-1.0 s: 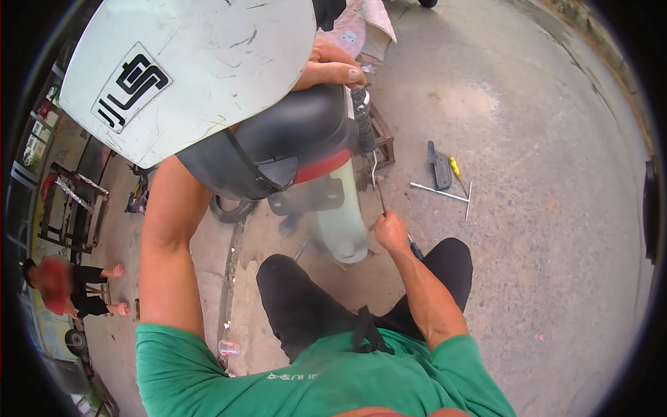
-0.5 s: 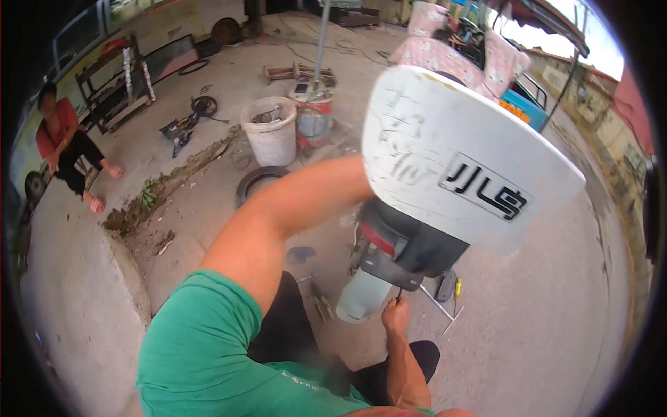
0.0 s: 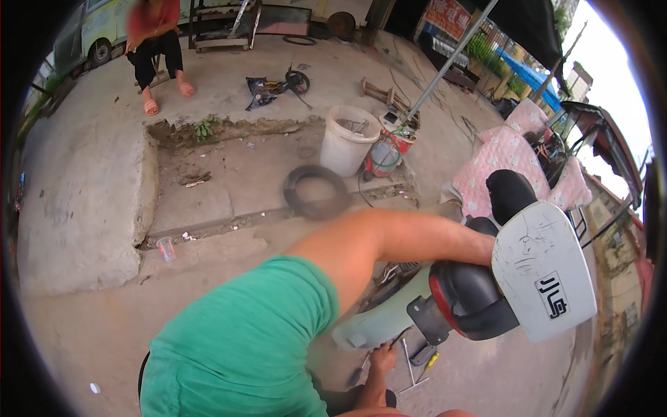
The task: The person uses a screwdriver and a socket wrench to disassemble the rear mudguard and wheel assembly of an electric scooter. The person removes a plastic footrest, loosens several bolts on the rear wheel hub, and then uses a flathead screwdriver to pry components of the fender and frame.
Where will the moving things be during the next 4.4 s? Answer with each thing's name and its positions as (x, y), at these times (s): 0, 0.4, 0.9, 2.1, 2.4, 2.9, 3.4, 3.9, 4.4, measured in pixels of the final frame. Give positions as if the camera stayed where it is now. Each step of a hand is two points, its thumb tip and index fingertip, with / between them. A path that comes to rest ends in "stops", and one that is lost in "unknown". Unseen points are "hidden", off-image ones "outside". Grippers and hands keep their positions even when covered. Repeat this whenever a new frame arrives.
dark metal wrench: (396, 339) (394, 338) (389, 341) (387, 334) (374, 340) (386, 331) (376, 328) (408, 313) (448, 311)
left hand: (483, 337)/(476, 329) (486, 348)/(479, 340) (487, 350)/(479, 340) (460, 344)/(461, 329) (443, 344)/(446, 329) (460, 341)/(461, 328) (458, 337)/(466, 327) (453, 342)/(465, 338) (459, 342)/(470, 335)
right hand: (388, 344)/(386, 347) (384, 342)/(377, 344) (379, 343)/(375, 346) (381, 337)/(373, 341) (371, 339)/(362, 344) (379, 337)/(371, 339) (385, 339)/(376, 333) (417, 317)/(412, 312) (472, 300)/(465, 299)

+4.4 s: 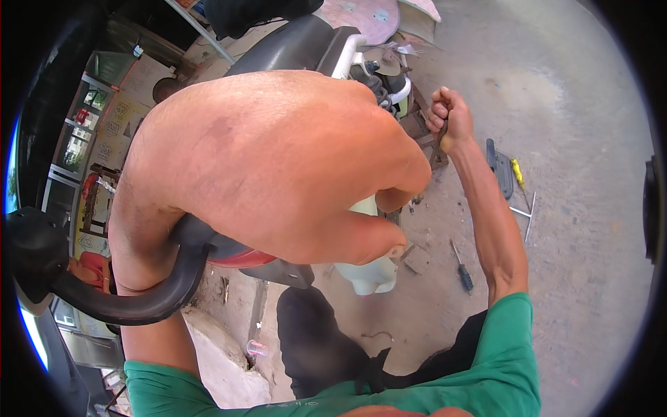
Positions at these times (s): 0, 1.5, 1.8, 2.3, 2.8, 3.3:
dark metal wrench: (442, 132) hidden hidden (449, 179) (438, 231) hidden
left hand: (367, 238)/(378, 198) (382, 221)/(382, 192) (400, 211)/(400, 179) (394, 214)/(399, 177) (395, 219)/(402, 180) (382, 211)/(383, 178)
right hand: (447, 89)/(438, 99) (421, 158)/(414, 137) (442, 131)/(442, 129) (451, 149)/(433, 169) (436, 244)/(435, 242) (436, 131)/(431, 127)

